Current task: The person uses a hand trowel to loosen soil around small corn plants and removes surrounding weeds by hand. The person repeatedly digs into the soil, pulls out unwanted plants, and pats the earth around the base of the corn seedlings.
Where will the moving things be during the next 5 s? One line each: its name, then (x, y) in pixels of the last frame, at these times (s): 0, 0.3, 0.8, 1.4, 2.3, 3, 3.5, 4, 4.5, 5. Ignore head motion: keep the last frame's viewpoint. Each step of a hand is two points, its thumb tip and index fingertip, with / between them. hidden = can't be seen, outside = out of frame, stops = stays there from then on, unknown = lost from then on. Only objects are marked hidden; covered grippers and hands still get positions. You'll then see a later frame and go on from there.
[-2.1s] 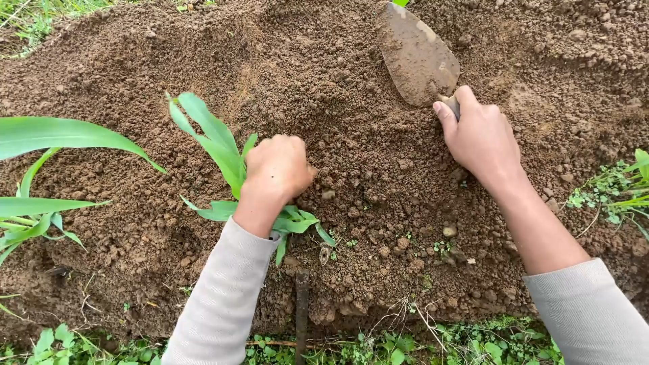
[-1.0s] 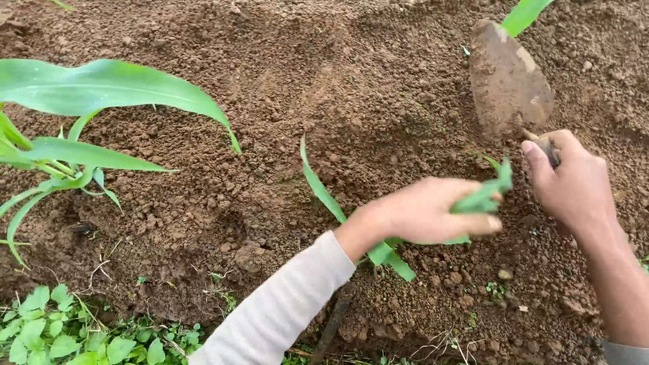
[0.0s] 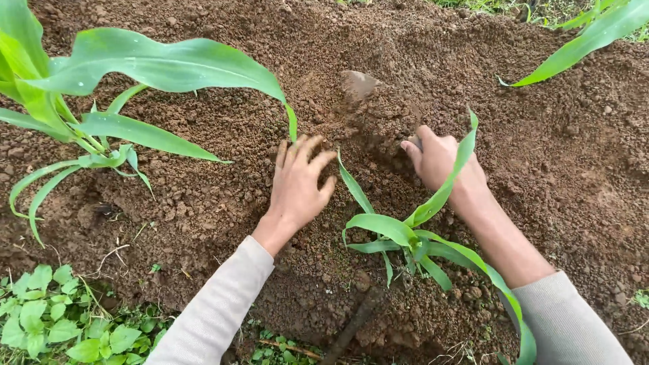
hand trowel: (373, 101) (362, 86) (490, 107) (477, 113) (537, 126) (596, 176) (551, 179) (601, 174) (599, 180) (600, 182)
left hand: (332, 179)/(335, 157) (349, 205)/(380, 179) (379, 152)/(372, 131) (363, 209)/(381, 200) (366, 249)/(374, 212) (371, 282)/(365, 235) outside/(512, 358) (569, 243)/(557, 186) (518, 244)/(528, 222) (416, 287)/(435, 272)
right hand: (403, 147)/(414, 147) (389, 140)/(403, 138) (510, 150)/(511, 162) (498, 155)/(504, 158) (548, 176)/(548, 177) (587, 223)/(585, 229) (544, 245)/(552, 247) (593, 221)/(593, 226) (603, 217)/(602, 229) (602, 216)/(603, 232)

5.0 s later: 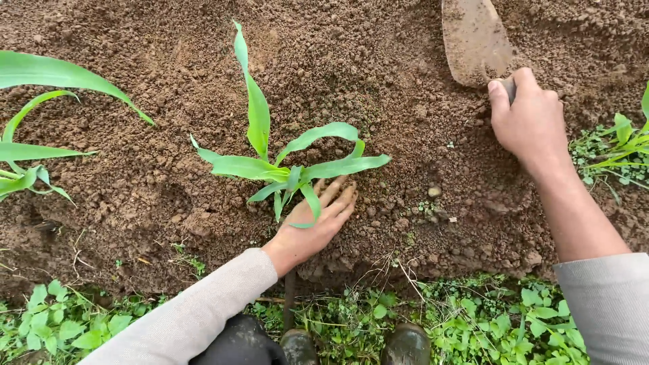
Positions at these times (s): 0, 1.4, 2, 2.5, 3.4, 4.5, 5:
hand trowel: (481, 49) (521, 35) (488, 63) (453, 50) (452, 71) (439, 69) (392, 37)
left hand: (333, 216)/(352, 196) (358, 230)/(365, 204) (411, 151)/(415, 111) (424, 146)/(401, 98) (356, 183)/(362, 144) (410, 264)/(415, 243) (435, 221)/(437, 196)
right hand: (493, 86)/(499, 104) (529, 74)/(546, 74) (489, 133)/(505, 138) (467, 121)/(477, 127) (475, 117)/(492, 126) (462, 117)/(474, 116) (423, 104)/(437, 98)

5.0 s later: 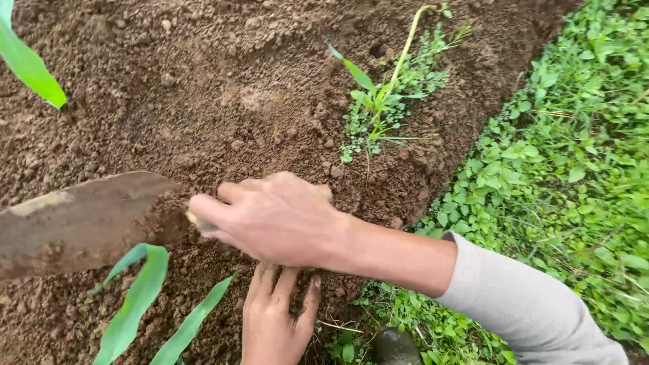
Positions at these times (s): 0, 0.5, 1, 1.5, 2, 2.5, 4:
hand trowel: (107, 218) (537, 137) (411, 96) (361, 69) (367, 59) (380, 51) (379, 74)
long yellow-green weed stalk: (406, 51) (406, 51) (406, 51) (406, 51) (406, 51) (398, 89) (495, 175)
left hand: (314, 287)/(299, 261) (338, 275)/(305, 229) (349, 256)/(304, 225) (389, 152)/(336, 136) (379, 134)/(367, 126) (377, 135)/(362, 136) (470, 184)/(462, 197)
right hand: (204, 237)/(213, 216) (595, 190)/(606, 175) (469, 109)/(467, 93) (410, 58)/(412, 49) (421, 56)/(414, 46) (428, 37)/(423, 29) (432, 62)/(422, 47)

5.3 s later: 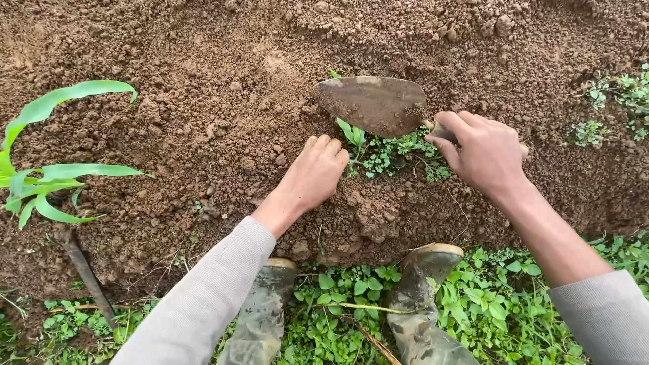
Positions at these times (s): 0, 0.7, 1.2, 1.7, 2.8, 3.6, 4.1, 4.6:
hand trowel: (385, 107) (381, 112) (379, 113) (375, 112) (396, 93) (478, 80) (481, 77) (484, 80)
small-leaved weed clump: (382, 157) (382, 157) (382, 157) (382, 157) (382, 157) (403, 140) (398, 133) (425, 208)
left hand: (329, 163)/(339, 163) (315, 176)/(306, 139) (317, 163)/(331, 142) (306, 155)/(322, 155) (329, 166)/(333, 171) (397, 159)/(371, 139) (389, 160)/(384, 148) (418, 208)/(418, 214)
right hand: (433, 140)/(438, 127) (422, 141)/(430, 135) (421, 142)/(429, 135) (418, 140)/(425, 134) (446, 130)/(453, 119) (498, 129)/(512, 120) (498, 130)/(513, 122) (500, 131)/(515, 125)

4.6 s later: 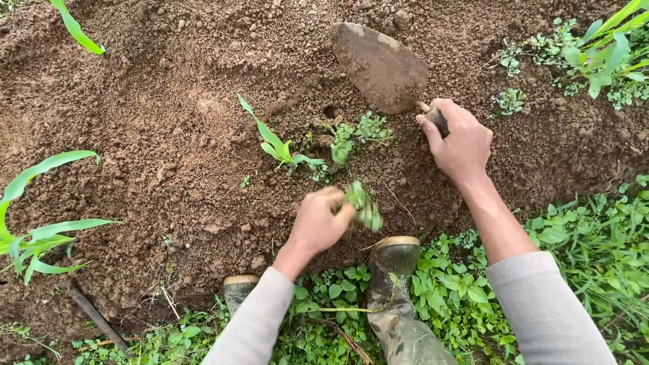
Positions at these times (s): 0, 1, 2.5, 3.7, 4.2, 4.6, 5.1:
small-leaved weed clump: (369, 129) (372, 123) (327, 193) hidden hidden hidden hidden
small weed sprig: (308, 139) (308, 139) (308, 139) (309, 130) (275, 308) hidden hidden
left hand: (351, 207)/(353, 213) (346, 141)/(356, 122) (319, 202)/(323, 210) (313, 139)/(308, 138) (271, 319)/(288, 297) (249, 189)/(254, 172) (271, 265)/(280, 270)

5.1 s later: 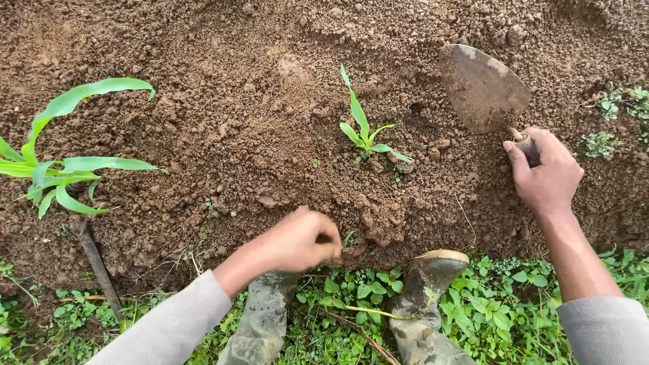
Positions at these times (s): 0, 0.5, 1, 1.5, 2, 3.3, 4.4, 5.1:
hand trowel: (491, 95) (499, 35) (460, 12) (364, 5) (429, 28) (424, 28) (479, 71) (488, 72)
left hand: (337, 253)/(342, 260) (332, 175)/(339, 159) (307, 160)/(293, 122) (306, 163)/(296, 128) (298, 159)/(288, 125) (328, 101)/(324, 84) (342, 130)/(333, 88) (388, 196)/(375, 159)
right hand: (511, 141)/(519, 139) (515, 93)/(518, 101) (449, 62)/(446, 68) (370, 77)/(378, 71) (420, 67)/(425, 72) (439, 74)/(447, 80) (481, 116)/(484, 121) (483, 116)/(488, 120)

